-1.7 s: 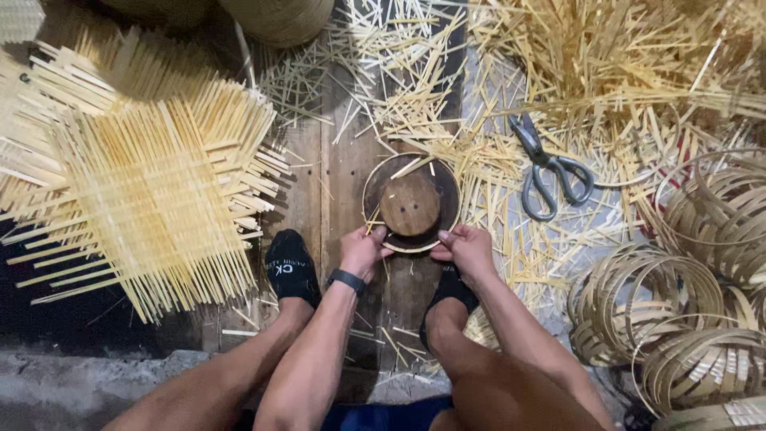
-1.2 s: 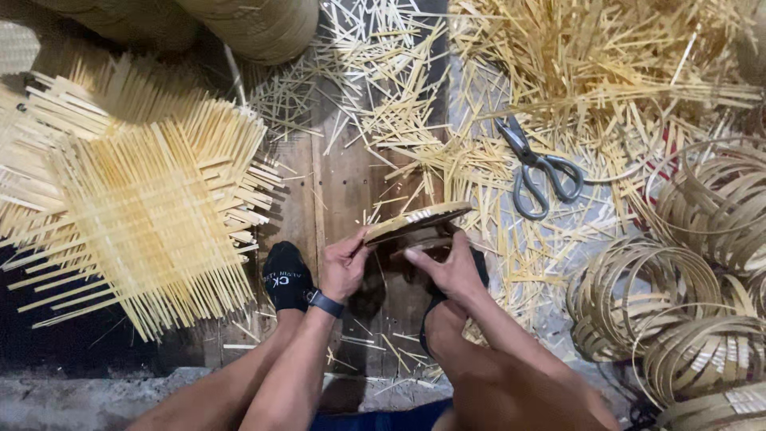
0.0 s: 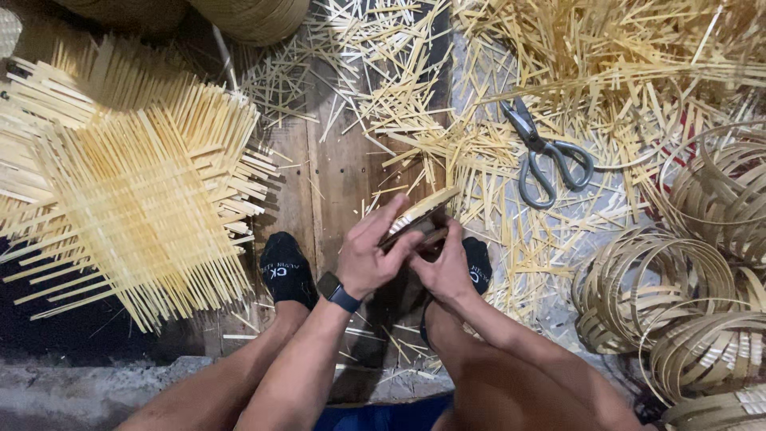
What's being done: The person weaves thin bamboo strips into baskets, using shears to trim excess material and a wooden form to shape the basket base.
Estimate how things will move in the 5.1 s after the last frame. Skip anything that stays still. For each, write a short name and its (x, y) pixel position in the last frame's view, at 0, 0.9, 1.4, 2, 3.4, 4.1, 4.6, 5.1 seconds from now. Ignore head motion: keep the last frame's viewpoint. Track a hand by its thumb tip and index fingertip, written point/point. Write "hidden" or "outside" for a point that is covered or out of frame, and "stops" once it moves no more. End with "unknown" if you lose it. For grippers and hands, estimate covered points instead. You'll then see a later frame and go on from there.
round dark wooden form: (430, 232) (487, 225) (396, 220) (391, 213) (360, 190) (360, 190) hidden hidden
round woven bamboo tray: (418, 213) (361, 189) outside outside outside stops
woven bamboo mat with loose ends: (138, 215) (138, 215) (138, 215) (138, 215) (124, 216) outside (372, 175) (378, 187)
left hand: (408, 229)/(405, 200) (328, 237)/(340, 217) (234, 46)/(254, 38) outside (234, 232)/(155, 203) outside/(5, 267) (363, 261)/(381, 236) (369, 211)/(339, 180)
right hand: (403, 252)/(439, 218) (529, 230)/(506, 208) (432, 233)/(425, 234) (449, 212)/(431, 224) (398, 232)/(391, 241) (417, 229)/(401, 234) (459, 197)/(456, 189) (417, 212)/(441, 186)

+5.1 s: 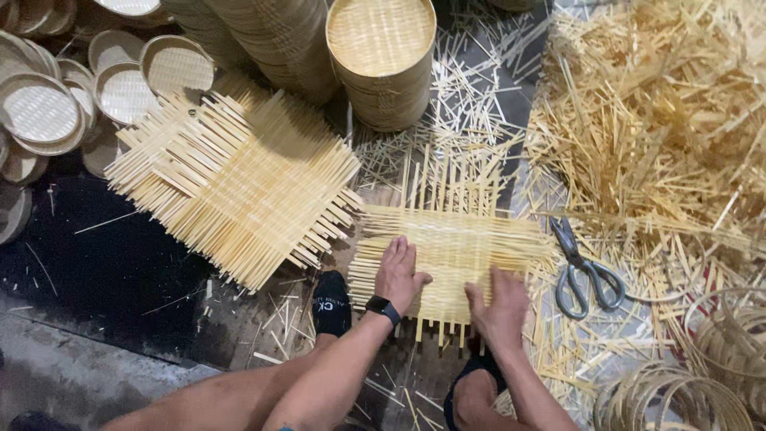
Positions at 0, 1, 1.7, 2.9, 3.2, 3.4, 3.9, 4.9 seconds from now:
woven bamboo mat with loose ends: (446, 257) (444, 254) (441, 253) (454, 241) stops
left hand: (429, 278)/(411, 246) (429, 275)/(413, 243) (427, 271)/(412, 241) (438, 264)/(452, 252) (449, 282)/(456, 239) (457, 263)/(455, 230) (462, 264)/(462, 237) (518, 297)/(524, 267)
right hand: (475, 288)/(500, 271) (470, 281)/(489, 268) (465, 278)/(490, 263) (615, 327)/(627, 323) outside outside outside outside

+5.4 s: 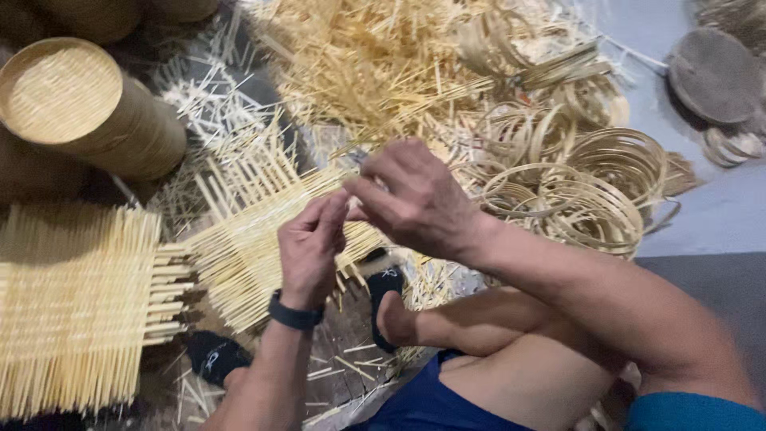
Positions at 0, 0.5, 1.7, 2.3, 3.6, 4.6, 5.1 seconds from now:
woven bamboo mat with loose ends: (273, 233) (273, 233) (273, 233) (273, 233) (277, 237) (289, 248) (276, 216)
thin bamboo hoop: (383, 227) (314, 310) (272, 252) (285, 259) (274, 248) (284, 247) (279, 228)
large metal shears: (358, 157) (358, 157) (358, 157) (358, 157) (358, 157) (358, 157) (378, 180)
left hand: (333, 197)/(351, 191) (258, 204)/(294, 255) (210, 230)/(232, 235) (257, 277)/(249, 272) (260, 225)/(253, 214) (270, 210)/(267, 222) (291, 259)/(292, 253)
right hand: (353, 221)/(357, 191) (291, 259)/(278, 246) (318, 204)/(319, 214) (320, 229)/(324, 223) (283, 302)/(269, 250) (286, 185)/(295, 201) (399, 201)/(407, 199)

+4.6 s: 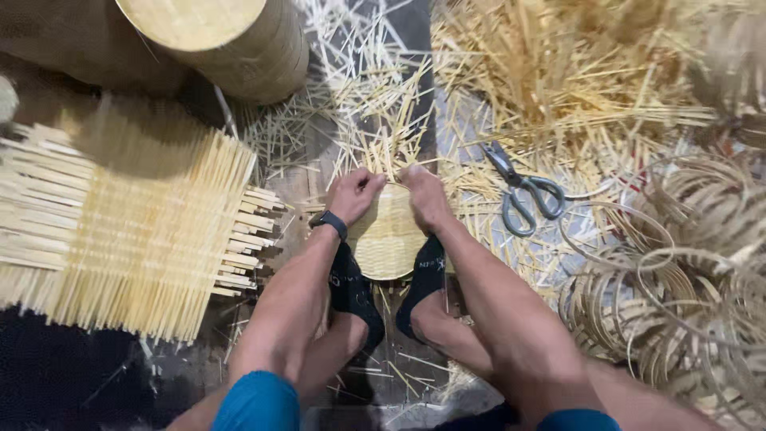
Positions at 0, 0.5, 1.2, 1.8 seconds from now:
round dark wooden form: hidden (391, 203) (394, 207) (402, 220)
woven bamboo mat with loose ends: (387, 227) (400, 203) (402, 207) (408, 217)
thin bamboo hoop: (387, 231) (394, 217) hidden hidden
large metal shears: (519, 184) (507, 192) (504, 261) (464, 224)
left hand: (382, 177)/(372, 185) (390, 249)/(395, 245) (421, 225)/(394, 184) (425, 228)/(390, 195)
right hand: (411, 159)/(409, 175) (522, 226)/(529, 225) (492, 280)/(501, 266) (480, 231)/(485, 222)

